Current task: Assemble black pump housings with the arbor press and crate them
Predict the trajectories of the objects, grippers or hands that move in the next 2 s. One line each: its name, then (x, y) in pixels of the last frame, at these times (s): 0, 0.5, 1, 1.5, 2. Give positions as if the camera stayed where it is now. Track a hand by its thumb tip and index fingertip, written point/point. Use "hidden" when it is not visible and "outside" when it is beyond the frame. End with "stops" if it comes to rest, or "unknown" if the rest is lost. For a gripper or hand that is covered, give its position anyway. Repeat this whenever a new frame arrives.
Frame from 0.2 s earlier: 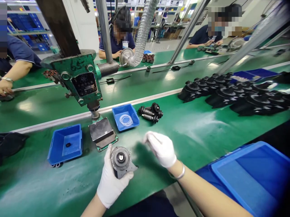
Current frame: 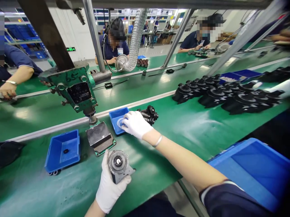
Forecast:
white O-ring: hidden (123, 125) (123, 124) (122, 125) (117, 161)
left hand: (126, 175)/(106, 151) (126, 176)/(107, 151) (124, 176)/(106, 152) (118, 176)/(101, 152) (110, 169)/(108, 155)
right hand: (122, 127)/(125, 125) (120, 123)/(123, 122) (121, 122)/(123, 121) (122, 120)/(124, 120) (120, 150)/(117, 151)

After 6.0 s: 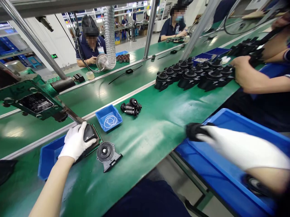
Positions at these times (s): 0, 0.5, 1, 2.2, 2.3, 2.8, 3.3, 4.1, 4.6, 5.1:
black pump housing body: (108, 155) (110, 156) (114, 157) (108, 162) (108, 162) (107, 161) (78, 136) (78, 133) (77, 133) (75, 134)
black pump cover with spout: hidden (126, 142) (121, 141) (84, 153) (84, 153) (88, 158) (61, 134) (70, 127) stops
press lever with red knob: (33, 41) (33, 41) (33, 41) (33, 41) (33, 41) (33, 41) (25, 17) (33, 68) (45, 77) (51, 82)
left hand: (94, 138)/(86, 123) (115, 168)/(96, 144) (117, 168)/(99, 144) (116, 170)/(97, 140) (116, 169)/(98, 140) (114, 166)/(103, 146) (83, 139)/(71, 122) (82, 137)/(71, 123) unknown

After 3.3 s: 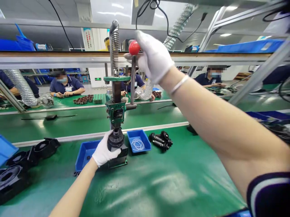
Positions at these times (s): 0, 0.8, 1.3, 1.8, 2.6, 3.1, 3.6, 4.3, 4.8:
black pump housing body: (116, 144) (115, 141) (115, 142) (115, 142) (121, 186) (119, 187) (120, 188) outside (154, 173)
black pump cover with spout: (116, 137) (118, 134) (119, 135) (121, 135) (126, 176) (125, 178) (126, 179) (170, 196) (155, 165)
press lever with red knob: (133, 75) (156, 107) (145, 107) (138, 107) (133, 92) stops
right hand: (160, 28)/(136, 48) (188, 97)/(173, 114) unknown

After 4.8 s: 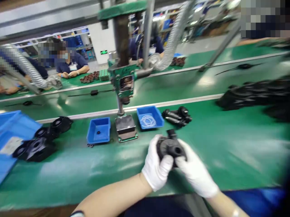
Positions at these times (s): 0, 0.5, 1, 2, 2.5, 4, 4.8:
black pump housing body: (168, 154) (228, 139) outside hidden hidden hidden hidden
black pump cover with spout: (172, 147) (235, 131) outside hidden hidden hidden hidden
pair of small black rings: (90, 145) hidden hidden (103, 154) (107, 157) (105, 153) (106, 153)
left hand: (170, 159)/(159, 137) (170, 159)/(171, 148) (173, 161)/(177, 155) (104, 156)/(103, 152) (108, 156)/(108, 152) (107, 152)/(105, 147) (84, 177)/(84, 164)

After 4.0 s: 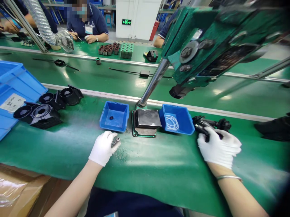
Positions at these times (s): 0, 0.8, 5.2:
left hand: (118, 141)/(117, 135) (90, 159)/(92, 147) unknown

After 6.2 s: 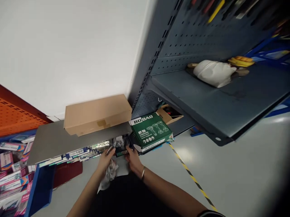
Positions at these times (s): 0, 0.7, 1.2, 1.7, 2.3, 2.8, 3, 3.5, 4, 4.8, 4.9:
small parts drawer: (121, 148) (123, 154) (122, 151) (123, 141) stops
small clear plastic parts bag: (119, 142) (119, 145) (125, 147) (125, 146) (123, 145) (124, 145) (124, 145) (123, 142) stops
white work gloves: (109, 174) (112, 173) (111, 170) (115, 165) (120, 160) (117, 161) (117, 162) hidden hidden hidden hidden
thin metal tool: (110, 150) (112, 154) (110, 154) (121, 150) (119, 146) (118, 145) (118, 145) (120, 153) stops
left hand: (115, 150)/(115, 150) (118, 156)/(117, 159) (115, 151)/(115, 158) (126, 150)/(126, 150) (125, 144)/(124, 149) (126, 143)/(122, 148) (126, 143)/(122, 148) (122, 152)/(124, 153) stops
right hand: (127, 146)/(128, 149) (127, 148)/(124, 146) (132, 150)/(129, 149) (129, 145)/(128, 140) (125, 152)/(125, 149) (125, 150)/(126, 154) (125, 151)/(125, 153) (125, 151)/(124, 156) (124, 152)/(123, 155) (124, 152)/(123, 153) (124, 152)/(123, 153)

